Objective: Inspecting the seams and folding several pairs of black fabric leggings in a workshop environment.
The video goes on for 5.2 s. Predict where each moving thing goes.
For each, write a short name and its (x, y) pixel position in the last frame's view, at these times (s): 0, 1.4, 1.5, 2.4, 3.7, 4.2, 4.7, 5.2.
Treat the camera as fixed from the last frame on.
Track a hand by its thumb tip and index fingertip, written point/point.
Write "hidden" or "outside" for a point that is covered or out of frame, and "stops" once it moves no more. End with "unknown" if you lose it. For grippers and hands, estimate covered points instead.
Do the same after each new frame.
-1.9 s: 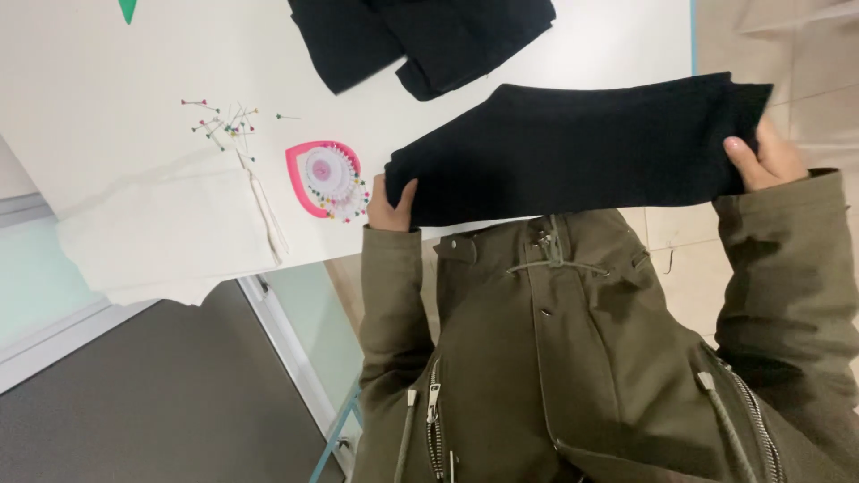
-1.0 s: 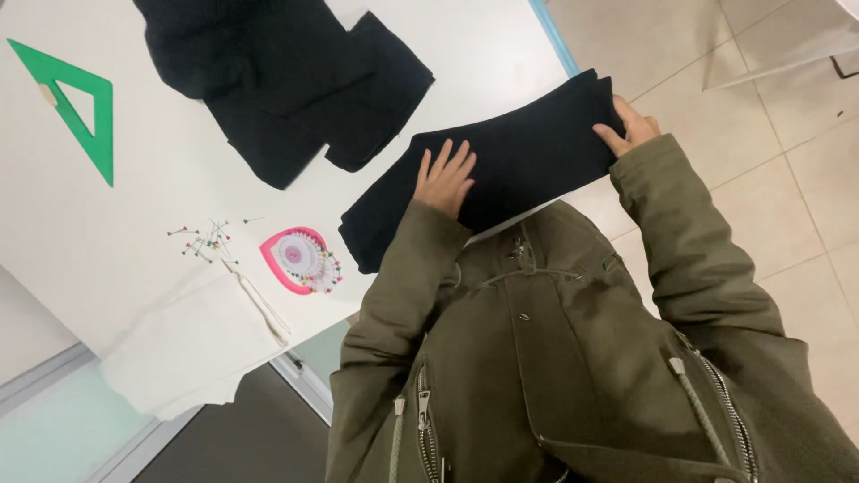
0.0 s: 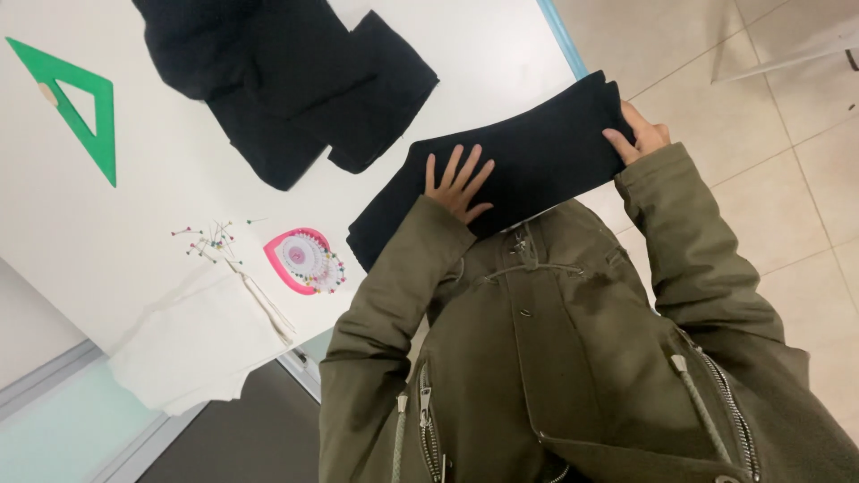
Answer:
black leggings: (499, 168) (502, 184) (499, 185) (520, 172) (485, 177) (473, 167) (476, 176) (490, 160)
left hand: (490, 205)/(489, 165) (547, 99)/(558, 101) (548, 91)/(554, 96) (547, 87)/(561, 66) (418, 213)/(403, 184) (363, 239)/(346, 219) (406, 246)/(411, 237) (467, 197)/(456, 161)
right hand: (606, 132)/(608, 99) (587, 184)/(595, 169) (591, 185)/(597, 174) (615, 158)/(637, 137) (572, 133)/(559, 84) (613, 82)/(614, 67) (694, 116)/(664, 110) (538, 140)/(534, 93)

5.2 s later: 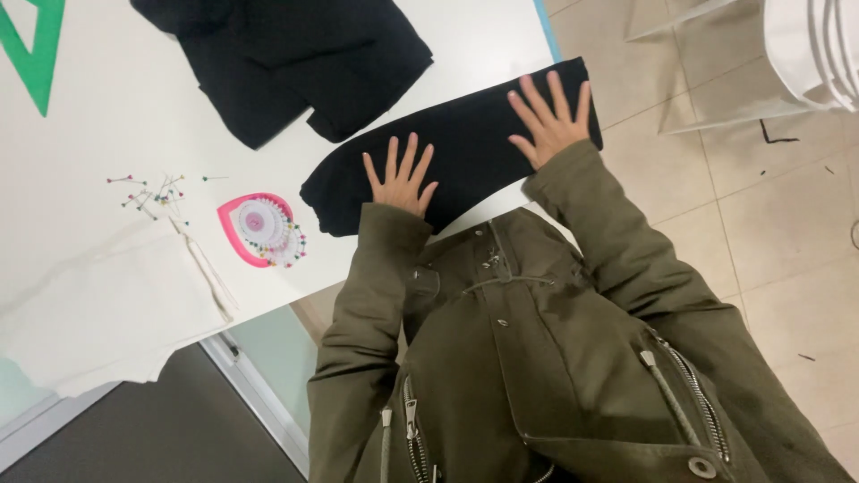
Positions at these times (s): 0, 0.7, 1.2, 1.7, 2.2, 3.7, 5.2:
black leggings: (463, 150) (462, 146) (463, 151) (455, 164) (457, 168) (377, 36) (377, 36)
pile of black fabric: (295, 64) (295, 64) (295, 64) (295, 64) (241, 3) outside outside
left hand: (436, 184)/(431, 146) (350, 175)/(330, 141) (316, 232)/(324, 234) (431, 203)/(421, 160) (332, 37)/outside (586, 7)/outside outside
right hand: (511, 138)/(513, 91) (568, 85)/(584, 37) (636, 143)/(624, 139) (483, 200)/(459, 164) (490, 220)/(465, 192) outside outside

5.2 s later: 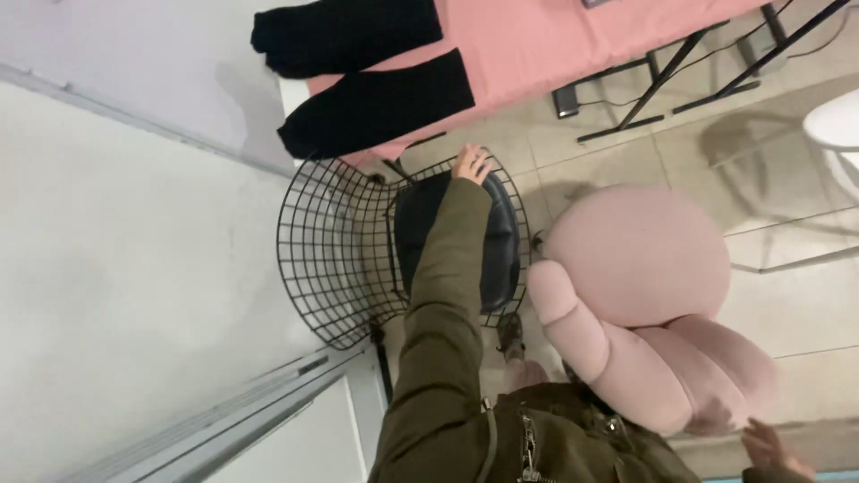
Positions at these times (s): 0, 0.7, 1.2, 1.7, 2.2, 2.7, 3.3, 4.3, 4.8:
black leggings: (376, 107) (346, 96) (806, 234) outside outside outside outside outside outside
left hand: (468, 141)/(471, 138) (394, 47)/(410, 67) (710, 312)/(765, 250) (789, 477)/(781, 470) outside outside outside outside outside
right hand: (754, 436)/(758, 405) (663, 479)/(669, 464) (764, 393)/(721, 366) outside outside outside outside outside outside

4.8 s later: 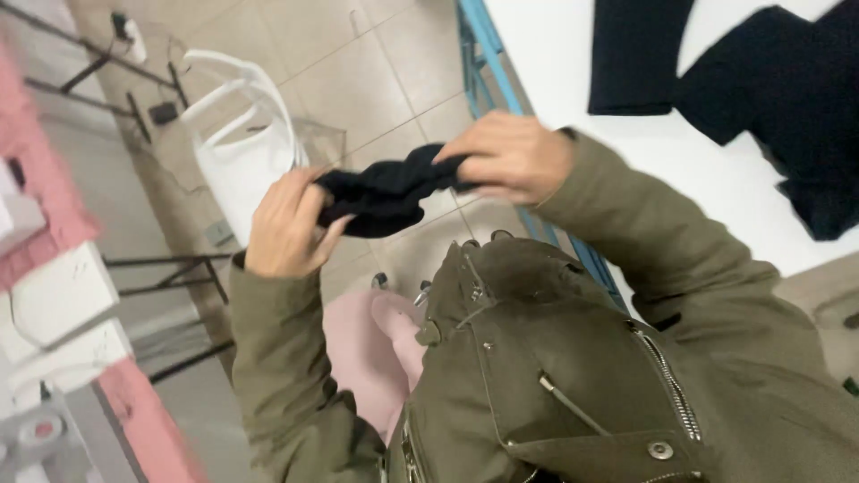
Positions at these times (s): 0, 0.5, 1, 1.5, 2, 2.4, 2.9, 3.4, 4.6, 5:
black leggings: (638, 54) (638, 54) (638, 54) (638, 54) (638, 54) (638, 54) (638, 54) (638, 54) outside hidden
black leggings: (387, 195) (454, 217) (395, 157) (364, 185) (355, 160) (383, 193) (277, 245) (266, 159) (614, 33) (622, 36)
left hand: (344, 219)/(327, 184) (397, 268)/(395, 241) (379, 193)/(391, 151) (297, 208)/(262, 194) (293, 198)/(270, 182) (307, 208)/(267, 176) (121, 284)/(60, 248) (46, 106)/(17, 108) outside outside
right hand: (466, 192)/(466, 180) (450, 173)/(426, 140) (467, 164)/(447, 184) (439, 177)/(423, 153) (457, 159)/(471, 145) (451, 209)/(444, 172) (438, 221)/(423, 207) (482, 167)/(479, 162) (622, 160)/(639, 166) (631, 184)/(643, 189)

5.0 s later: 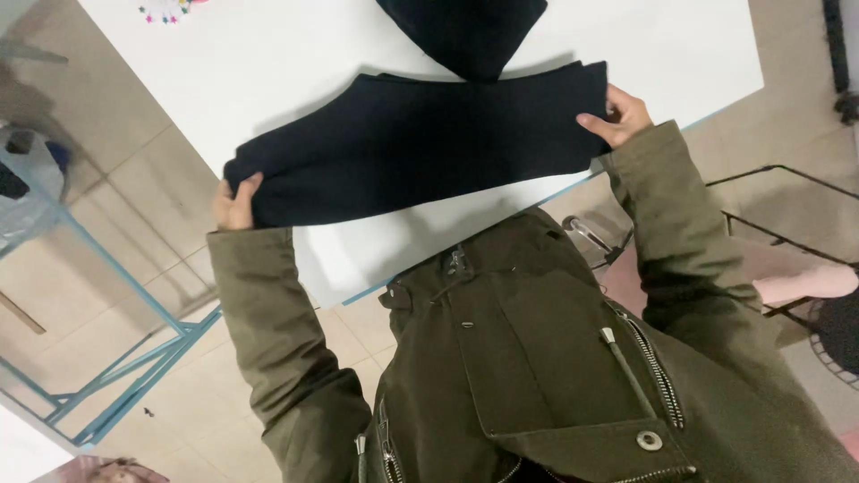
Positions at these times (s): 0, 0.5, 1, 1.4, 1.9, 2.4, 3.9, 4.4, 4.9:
black leggings: (416, 148) (421, 134) (424, 145) (423, 146) (429, 143) (434, 144) (397, 145) stops
left hand: (255, 175)/(255, 165) (273, 173)/(258, 162) (268, 186)/(259, 169) (262, 189)/(255, 172) (325, 186)/(265, 158) (345, 175)/(308, 116) (555, 97)/(550, 88) (563, 95)/(556, 82) (531, 110)/(533, 74)
right hand: (581, 116)/(579, 93) (586, 105)/(571, 100) (574, 149)/(579, 137) (576, 141)/(583, 129) (572, 151)/(588, 134) (629, 125)/(627, 110) (573, 174)/(581, 170) (578, 168)/(581, 174) (578, 171)/(590, 168)

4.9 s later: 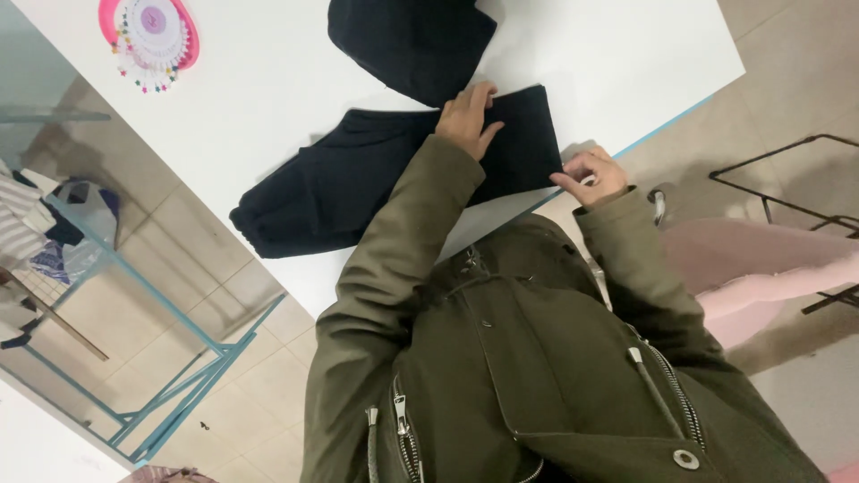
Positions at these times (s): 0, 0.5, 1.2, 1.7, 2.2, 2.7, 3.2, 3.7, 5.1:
black leggings: (376, 172) (362, 173) (395, 175) (417, 160) (402, 167) (372, 181) (391, 204) (406, 161) (414, 151)
left hand: (498, 125)/(493, 91) (473, 130)/(482, 113) (339, 214)/(297, 200) (503, 273)/(503, 213) (352, 224)/(321, 205) (305, 222)/(259, 225) (352, 279)/(320, 271) (319, 212)/(289, 205) (307, 197)/(260, 193)
right hand: (554, 179)/(566, 175) (537, 116)/(543, 89) (535, 146)/(530, 114) (579, 89)/(546, 102) (569, 123)/(576, 98) (428, 127)/(418, 110) (412, 139)/(391, 121) (485, 131)/(473, 98) (548, 103)/(572, 53)

